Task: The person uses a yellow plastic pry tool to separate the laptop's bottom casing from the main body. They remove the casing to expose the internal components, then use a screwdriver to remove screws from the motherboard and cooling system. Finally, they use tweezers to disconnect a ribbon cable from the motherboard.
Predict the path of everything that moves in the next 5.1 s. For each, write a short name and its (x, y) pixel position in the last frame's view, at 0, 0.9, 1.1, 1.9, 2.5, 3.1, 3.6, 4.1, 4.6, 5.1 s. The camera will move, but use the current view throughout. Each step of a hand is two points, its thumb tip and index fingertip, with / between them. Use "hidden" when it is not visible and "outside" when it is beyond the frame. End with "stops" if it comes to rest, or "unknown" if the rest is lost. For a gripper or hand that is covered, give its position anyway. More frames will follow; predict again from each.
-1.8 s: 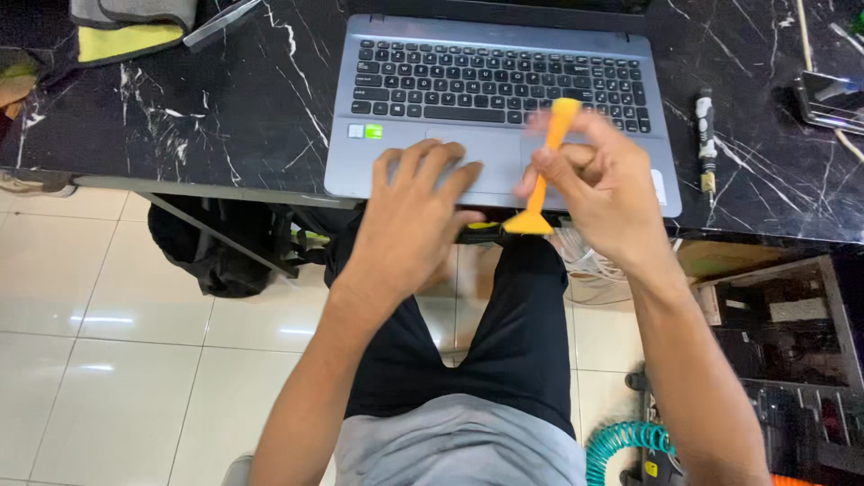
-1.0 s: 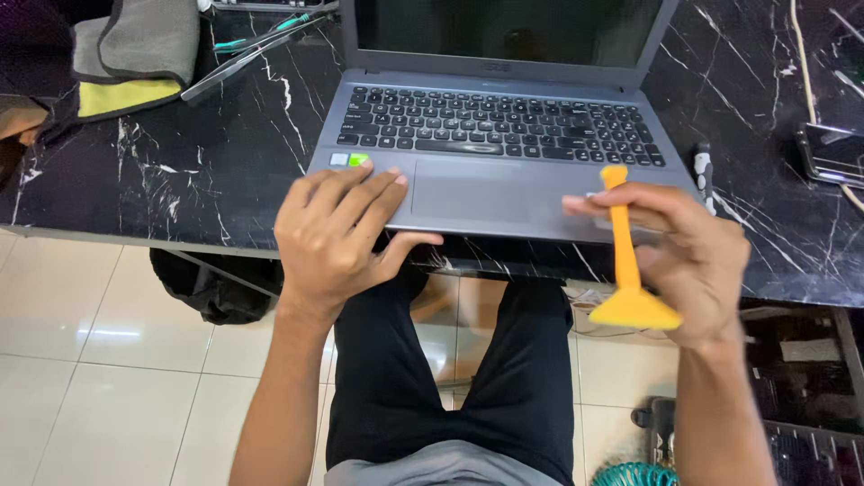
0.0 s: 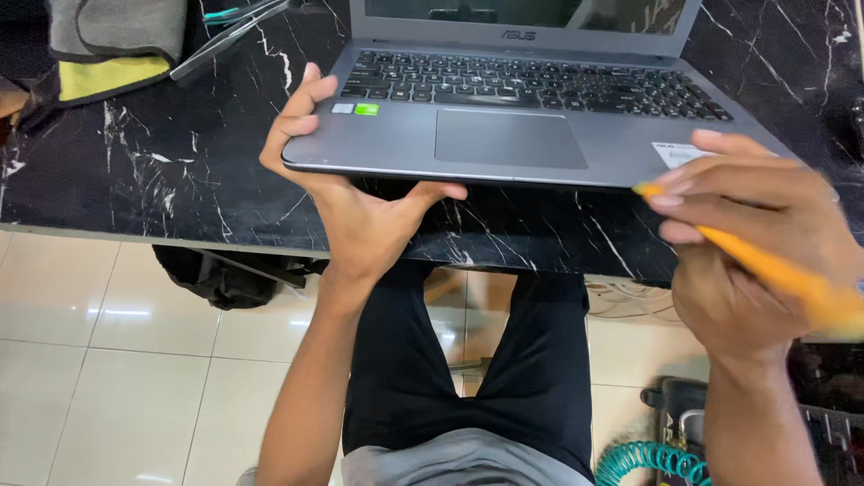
yellow plastic pry tool: (763, 263) (554, 255) (453, 265) (533, 264) (601, 327) (692, 340) (752, 334) (812, 287) (803, 221) (772, 169)
gray ASUS laptop: (524, 92) (525, 92) (522, 91) (521, 96) (518, 117) stops
gray laptop keyboard cover: (524, 108) (529, 111) (526, 111) (520, 116) (516, 142) stops
black and gray precision screwdriver: (758, 189) (758, 189) (758, 189) (758, 189) (758, 189) (758, 189) (758, 189) (758, 189) (758, 189) (813, 160)
left hand: (467, 187)/(316, 120) (469, 191)/(320, 132) (436, 192)/(321, 138) (439, 173)/(301, 162) (439, 224)/(397, 189) (634, 266)/(656, 220) (649, 271)/(663, 214) (639, 267)/(663, 217) (647, 268)/(662, 219) (652, 267)/(663, 221)
right hand: (673, 201)/(658, 215) (487, 224)/(489, 228) (416, 255)/(405, 219) (511, 213)/(496, 221) (581, 278)/(577, 287) (670, 286)/(670, 303) (720, 294)/(731, 310) (756, 276)/(783, 277) (754, 213)/(784, 216) (720, 165)/(751, 168)

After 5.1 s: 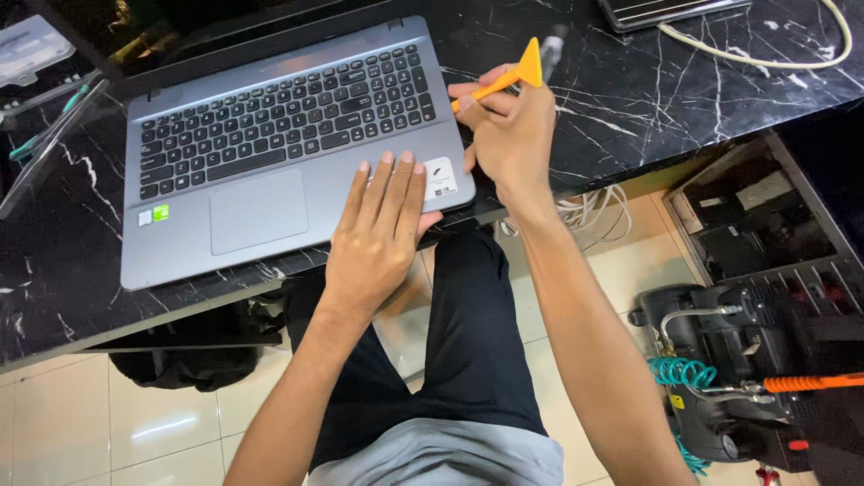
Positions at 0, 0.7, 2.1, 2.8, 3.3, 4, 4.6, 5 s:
yellow plastic pry tool: (502, 82) (502, 31) (327, 319) (240, 329) (206, 334) (155, 357) (15, 243) (10, 247)
black and gray precision screwdriver: (551, 57) (595, 92) stops
left hand: (445, 212)/(422, 169) (434, 220)/(413, 176) (100, 261)/(101, 222) (91, 273)/(90, 231) (99, 286)/(89, 239) (109, 305)/(66, 264) (137, 300)/(50, 285) (147, 288)/(114, 295)
right hand: (462, 98)/(484, 90) (461, 45)/(478, 34) (304, 276)/(285, 291) (199, 291)/(222, 306) (153, 300)/(182, 305) (110, 312)/(144, 328) (51, 282)/(35, 265) (50, 287)/(41, 274)

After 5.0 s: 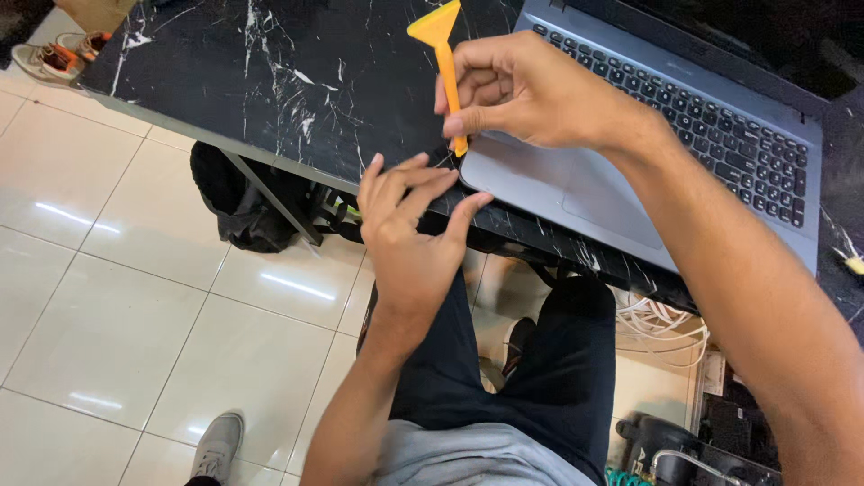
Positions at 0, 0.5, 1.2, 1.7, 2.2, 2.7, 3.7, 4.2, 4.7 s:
yellow plastic pry tool: (447, 74) (422, 91) (424, 93) (436, 82) (427, 87) (416, 101) (432, 76) (447, 41) (455, 21)
left hand: (487, 191)/(458, 176) (486, 193)/(465, 183) (486, 197)/(460, 182) (483, 189)/(466, 171) (481, 190)/(467, 175) (484, 194)/(468, 177) (485, 186)/(471, 164) stops
right hand: (439, 135)/(439, 117) (429, 133)/(407, 112) (432, 140)/(431, 123) (442, 131)/(448, 117) (437, 135)/(441, 120) (433, 147)/(453, 130) (456, 93)/(463, 112) (480, 72)/(479, 76) (518, 32)/(490, 23)

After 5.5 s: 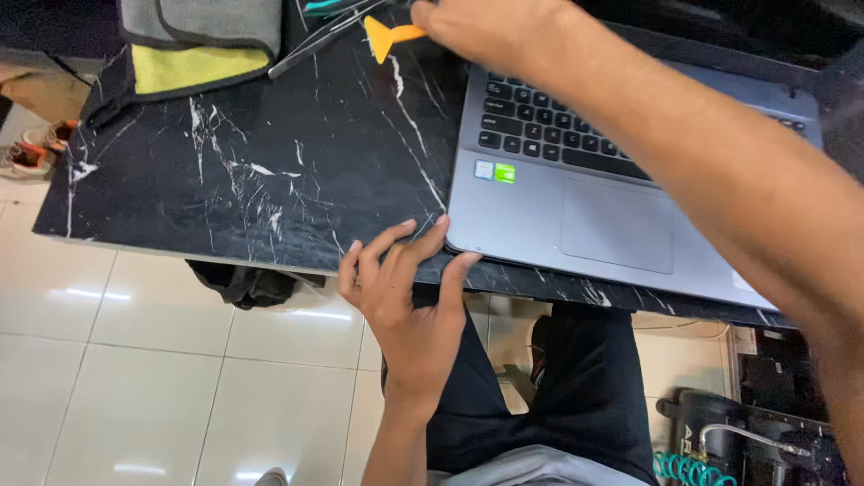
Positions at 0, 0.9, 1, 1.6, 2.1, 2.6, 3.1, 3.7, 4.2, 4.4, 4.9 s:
yellow plastic pry tool: (398, 34) outside (838, 260) outside outside outside outside outside outside outside outside
gray laptop keyboard cover: (637, 173) (646, 169) (624, 164) (634, 161) (642, 154) (636, 160) (635, 157) (647, 145) (663, 137) (668, 134) (674, 119)
left hand: (471, 249)/(454, 231) (471, 254)/(448, 209) (470, 252)/(450, 208) (472, 240)/(452, 199) (472, 238)/(445, 199) (461, 241)/(445, 202) (474, 250)/(451, 208) (483, 230)/(461, 192) (502, 213)/(476, 175) (507, 205)/(482, 169) (531, 185)/(496, 149)
right hand: (473, 21)/(448, 15) (785, 301)/(843, 285) (743, 319)/(833, 316) (757, 302)/(858, 315) (771, 293)/outside (759, 298)/(852, 313) (769, 290)/(851, 266) (799, 275)/outside (839, 260)/outside (859, 252)/outside outside

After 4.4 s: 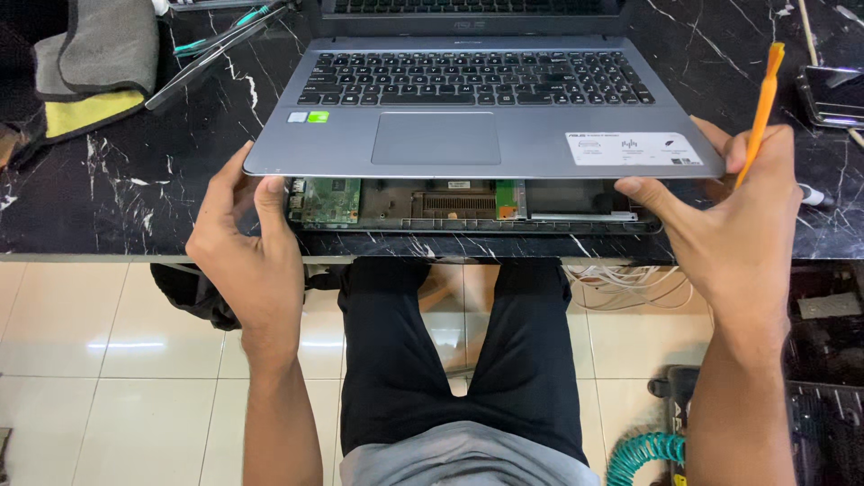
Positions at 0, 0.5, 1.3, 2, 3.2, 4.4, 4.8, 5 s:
yellow plastic pry tool: (761, 113) (774, 86) (796, 65) (703, 98) (738, 135) stops
gray laptop keyboard cover: (475, 101) (474, 89) (473, 80) (480, 104) (447, 105) (426, 113) stops
left hand: (267, 171)/(252, 147) (254, 148)/(241, 126) (246, 129)/(202, 81) (273, 171)/(267, 133) (245, 159)/(245, 120) stops
right hand: (629, 174)/(733, 166) (640, 150)/(745, 144) (652, 125)/(764, 118) (717, 106)/(735, 127) (373, 222)/(377, 175) (382, 184)/(360, 166) (405, 173)/(420, 168) (412, 173)/(422, 156)

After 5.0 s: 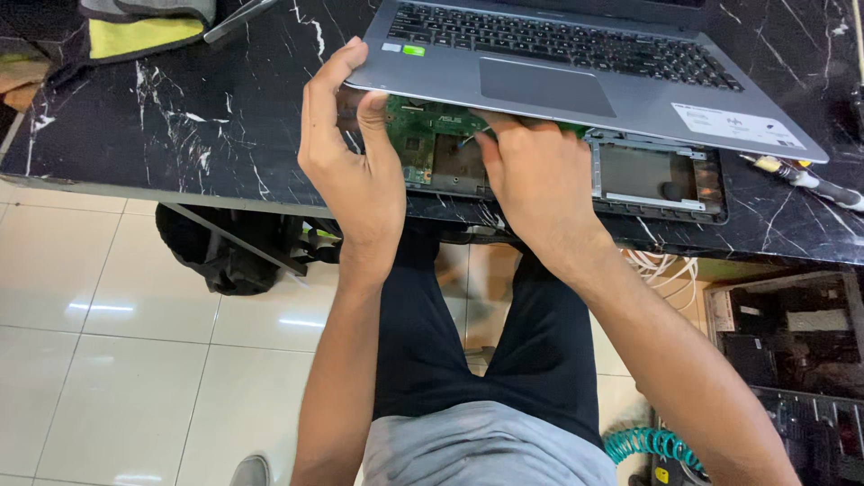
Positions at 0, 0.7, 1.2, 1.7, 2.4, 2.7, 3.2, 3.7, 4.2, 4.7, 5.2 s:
gray laptop keyboard cover: (567, 62) (622, 14) (612, 3) (590, 25) outside outside outside outside outside outside outside
left hand: (371, 92)/(364, 52) outside outside (369, 38)/outside outside (665, 19)/outside (843, 107)/(786, 57) outside outside (811, 50)/outside (805, 41)/outside
right hand: (482, 141)/(492, 125) (801, 97)/outside (775, 53)/(796, 17) (772, 70)/(791, 23) outside outside outside outside outside outside outside

